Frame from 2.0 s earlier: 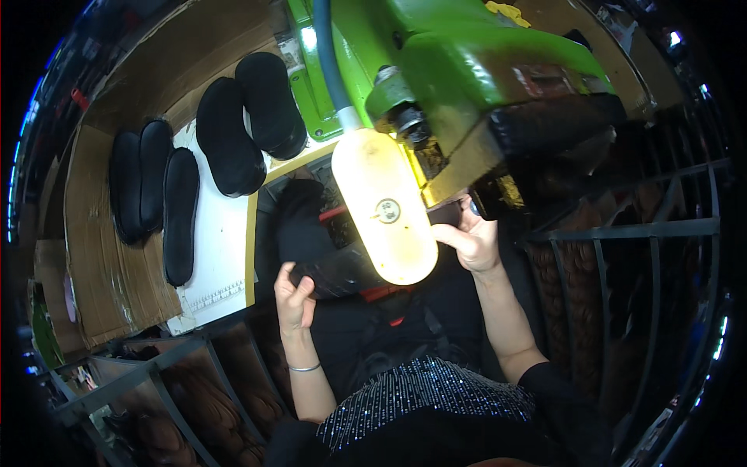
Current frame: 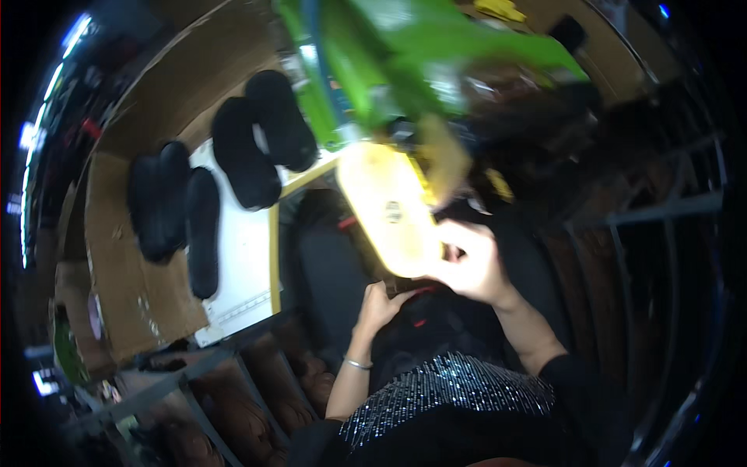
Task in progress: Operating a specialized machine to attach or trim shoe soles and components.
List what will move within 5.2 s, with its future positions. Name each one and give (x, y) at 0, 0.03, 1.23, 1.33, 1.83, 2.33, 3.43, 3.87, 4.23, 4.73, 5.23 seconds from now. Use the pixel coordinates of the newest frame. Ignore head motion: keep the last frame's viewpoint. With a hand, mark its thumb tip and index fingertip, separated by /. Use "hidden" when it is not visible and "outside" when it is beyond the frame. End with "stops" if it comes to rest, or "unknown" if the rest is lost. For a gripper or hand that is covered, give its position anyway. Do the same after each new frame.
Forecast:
black shoe sole: (418, 276) (403, 276) (220, 151) (219, 154) (224, 149) stops
black shoe sole: (202, 232) (202, 232) (193, 230) (195, 241) (320, 314) (464, 253) (452, 257) (465, 260) (495, 235) (414, 248) (410, 275)
left hand: (411, 295)/(406, 281) (398, 293)/(395, 278) (223, 269)/(190, 267) (233, 279)/(205, 275) (312, 347)/(278, 320) (460, 249)/(448, 239) (445, 217)/(432, 231) (438, 238)/(434, 245) (432, 241)/(417, 222) (360, 266)/(350, 253) (414, 277)/(408, 250)
right hand: (416, 270)/(426, 247) (420, 282)/(427, 260) (247, 188)/(249, 167) (248, 189)/(249, 166) (393, 294)/(387, 284) (452, 313)/(451, 274) (429, 314)/(425, 285) (479, 310)/(477, 291) (542, 249)/(548, 230) (501, 201)/(506, 181) (422, 233)/(438, 185)

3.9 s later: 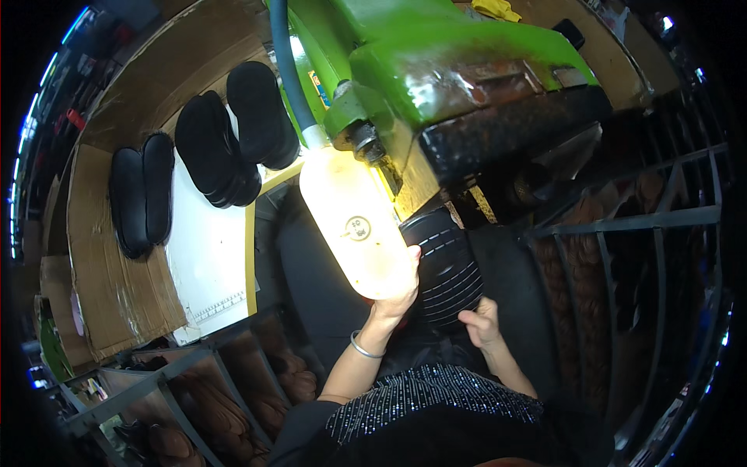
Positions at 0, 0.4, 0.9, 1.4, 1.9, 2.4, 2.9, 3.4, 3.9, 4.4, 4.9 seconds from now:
black shoe sole: (445, 267) (476, 243) (385, 258) (382, 287) (448, 259) (449, 236) (335, 284) (256, 325) (249, 114) (254, 109) (254, 109)
black shoe sole: (158, 187) (158, 187) (158, 187) (158, 187) (158, 187) (158, 187) (158, 187) (158, 187) (171, 195) (206, 270) (380, 326)
left hand: (417, 244)/(413, 251) (410, 246)/(396, 226) (334, 271)/(325, 257) (391, 283)/(386, 255) (412, 255)/(399, 238) (371, 248)/(358, 225) (302, 296)/(291, 295) (251, 290)/(232, 273) (208, 239)/(179, 229) (260, 316)/(253, 319) (354, 382)/(349, 362)
right hand: (459, 316)/(458, 296) (526, 256)/(533, 237) (485, 207)/(490, 186) (399, 239)/(418, 189) (488, 285)/(489, 269) (512, 176)/(511, 158) (410, 239)/(420, 221) (377, 347)/(362, 359) (288, 176)/(280, 152) (329, 280)/(322, 267) (387, 300)/(380, 282)

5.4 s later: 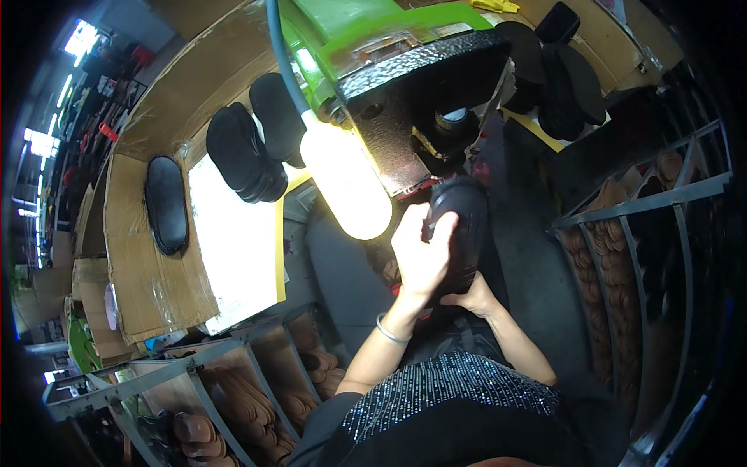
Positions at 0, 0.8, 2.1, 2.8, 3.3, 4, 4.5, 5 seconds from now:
black shoe sole: (460, 233) (470, 204) (457, 239) (377, 238) (412, 247) (270, 119) stops
black shoe sole: (167, 204) (167, 204) (167, 204) (167, 204) (167, 204) (191, 196) (241, 266) (357, 262)
left hand: (448, 219)/(436, 214) (406, 226)/(386, 206) (436, 241)/(410, 214) (304, 249)/(287, 230) (408, 294)/(400, 283) (217, 228)/(201, 236) (296, 313)/(293, 312) (363, 272)/(312, 263)
right hand: (442, 300)/(443, 276) (530, 190)/(534, 171) (508, 266)/(510, 250) (449, 197)/(452, 178) (404, 224)/(429, 202) (298, 163)/(289, 149) (335, 273)/(312, 254) (407, 284)/(408, 274)

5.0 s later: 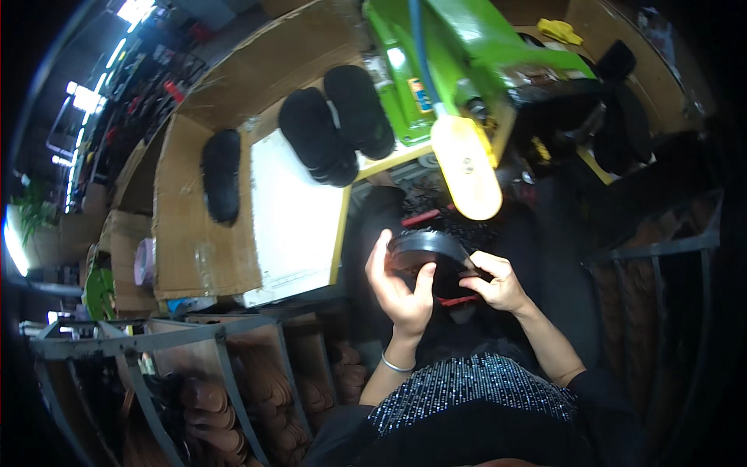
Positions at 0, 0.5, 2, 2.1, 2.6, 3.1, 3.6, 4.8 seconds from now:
black shoe sole: (430, 253) (525, 235) (484, 217) (493, 217) (528, 234) (482, 211) (454, 229) (446, 222)
left hand: (433, 264)/(388, 247) (500, 217)/(494, 213) (472, 254)/(462, 229) (485, 241)/(475, 216) (500, 241)/(485, 214) (412, 227)/(401, 213) (413, 291)/(401, 288) (380, 251)/(373, 250)
right hand: (465, 285)/(468, 275) (487, 306)/(487, 284) (479, 221)/(506, 178) (489, 227)/(513, 191) (572, 255)/(573, 246) (549, 192)/(553, 178) (475, 220)/(513, 189) (495, 219)/(509, 211)

